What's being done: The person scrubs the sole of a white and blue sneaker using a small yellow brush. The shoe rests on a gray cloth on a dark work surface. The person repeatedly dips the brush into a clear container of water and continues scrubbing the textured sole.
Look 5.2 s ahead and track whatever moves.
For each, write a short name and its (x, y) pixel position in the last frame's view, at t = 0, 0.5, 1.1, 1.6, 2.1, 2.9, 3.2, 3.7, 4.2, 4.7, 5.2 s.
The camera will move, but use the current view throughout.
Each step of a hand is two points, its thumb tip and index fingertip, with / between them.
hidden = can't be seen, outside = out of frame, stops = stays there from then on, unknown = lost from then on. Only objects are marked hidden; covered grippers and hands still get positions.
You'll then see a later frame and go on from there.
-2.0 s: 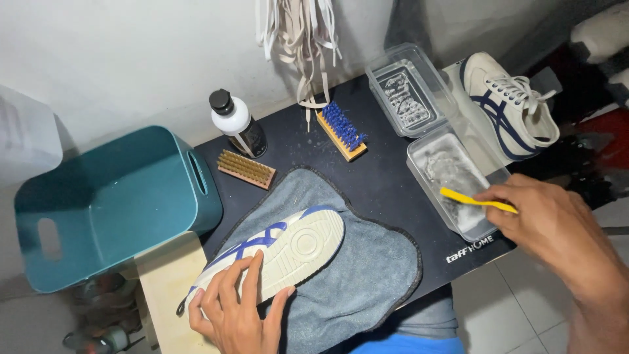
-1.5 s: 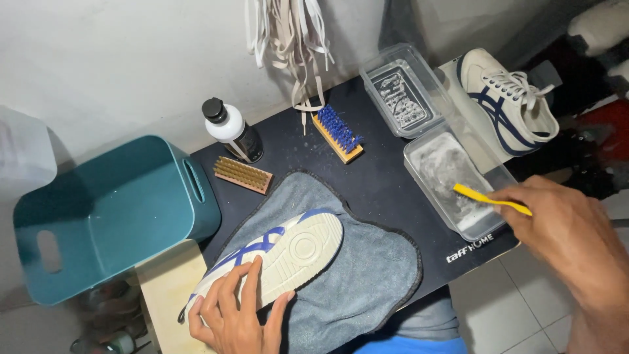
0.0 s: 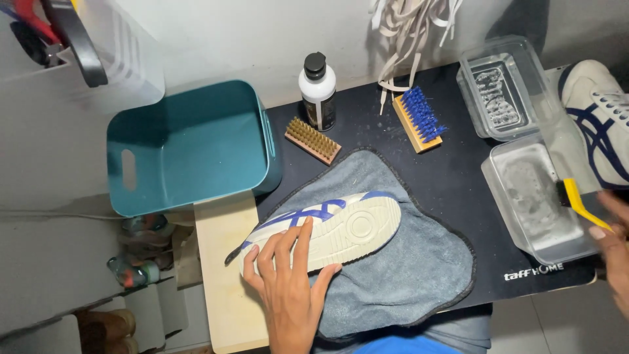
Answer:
small yellow brush: (592, 217) (592, 203) (374, 207) (364, 208) (362, 208) (379, 199) (377, 204) (401, 195) (381, 192) (355, 213) (378, 206)
right hand: (595, 227)/(603, 193) (590, 215)/(593, 186) (328, 225)/(333, 220) (320, 225)/(330, 224) (320, 231)/(328, 226) (346, 219)/(348, 215) (342, 222)/(346, 219) (366, 211)/(367, 208) (345, 209)/(348, 206) (315, 232)/(321, 228) (333, 223)/(339, 218)

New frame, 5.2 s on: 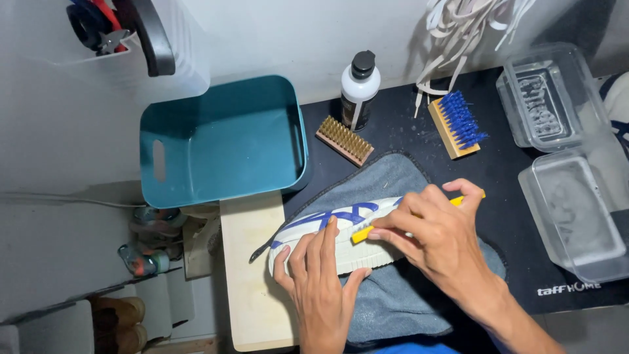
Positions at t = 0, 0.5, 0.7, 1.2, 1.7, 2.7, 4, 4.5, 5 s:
small yellow brush: (418, 215) (456, 204) (424, 214) (452, 206) (458, 199) (412, 213) (431, 205) (409, 210) (410, 209)
right hand: (369, 230)/(376, 225) (413, 216)/(411, 215) (382, 233)/(382, 230) (403, 222)/(406, 219) (414, 213)/(416, 214) (370, 230)/(373, 230) (395, 218)/(391, 219) (366, 227)/(371, 225) (367, 224)/(374, 224)

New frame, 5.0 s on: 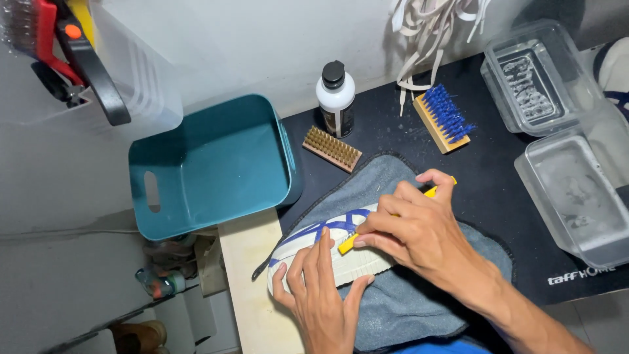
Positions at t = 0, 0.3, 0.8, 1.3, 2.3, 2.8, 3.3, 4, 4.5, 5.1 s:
small yellow brush: (397, 215) (427, 202) (388, 224) (404, 219) (446, 192) (422, 202) (390, 216) (404, 205) (382, 221) (397, 219)
right hand: (354, 236)/(363, 234) (390, 220)/(390, 223) (346, 248)/(356, 245) (360, 240)/(368, 238) (406, 211)/(408, 211) (382, 221)/(382, 225) (349, 237)/(360, 237) (362, 229)/(371, 230) (341, 245)/(356, 246) (355, 237)/(362, 237)

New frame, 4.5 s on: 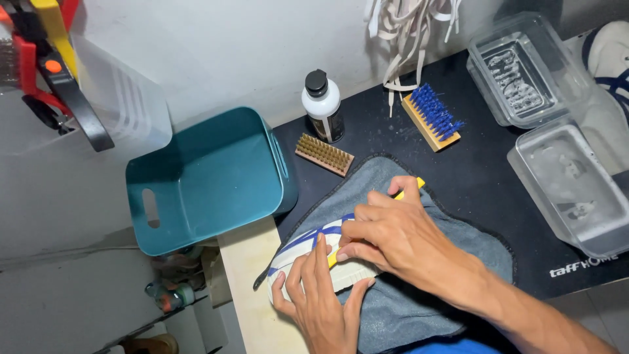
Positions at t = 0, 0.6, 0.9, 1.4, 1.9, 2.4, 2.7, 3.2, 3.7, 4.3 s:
small yellow brush: (374, 223) (389, 221) (432, 199) (409, 214) (401, 222) (402, 221) (428, 198) (405, 213) (392, 218) (398, 219)
right hand: (335, 251)/(350, 251) (348, 242)/(356, 241) (391, 218)/(389, 221) (368, 234)/(369, 239) (358, 244)/(366, 239) (359, 240)/(365, 236) (390, 216)/(393, 218) (364, 232)/(367, 234) (352, 236)/(360, 239) (356, 235)/(364, 240)

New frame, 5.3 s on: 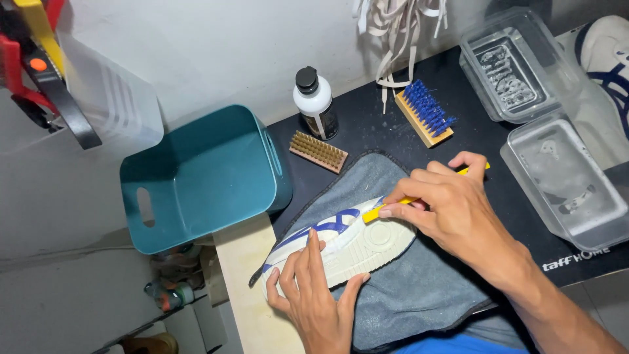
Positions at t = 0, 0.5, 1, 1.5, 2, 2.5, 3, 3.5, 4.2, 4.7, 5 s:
small yellow brush: (427, 192) (401, 205) (392, 221) (398, 217) (418, 216) (415, 225) (378, 243) (407, 231) (435, 231) (420, 234) (411, 237)
right hand: (380, 214)/(389, 215) (359, 225)/(366, 228) (353, 241)/(359, 249) (357, 238)/(363, 239) (375, 236)/(379, 237) (372, 241)/(379, 245) (338, 263)/(346, 265) (364, 246)/(371, 250) (393, 247)/(399, 248) (379, 249)/(382, 252) (371, 252)/(374, 254)

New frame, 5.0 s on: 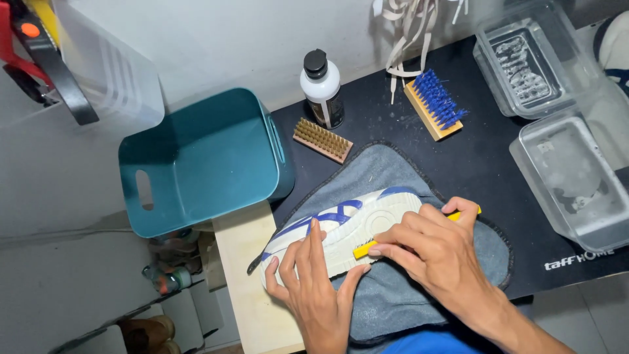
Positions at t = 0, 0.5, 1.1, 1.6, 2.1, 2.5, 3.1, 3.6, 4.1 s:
small yellow brush: (417, 231) (445, 230) (384, 224) (409, 231) (409, 226) (418, 227) (413, 188) (392, 198) (387, 212)
right hand: (374, 244)/(377, 246) (400, 245)/(402, 243) (341, 242)/(352, 240) (375, 225)/(368, 216) (392, 226)/(396, 207) (402, 228)/(392, 201) (377, 205)/(396, 207) (350, 220)/(367, 221) (339, 227)/(367, 232)

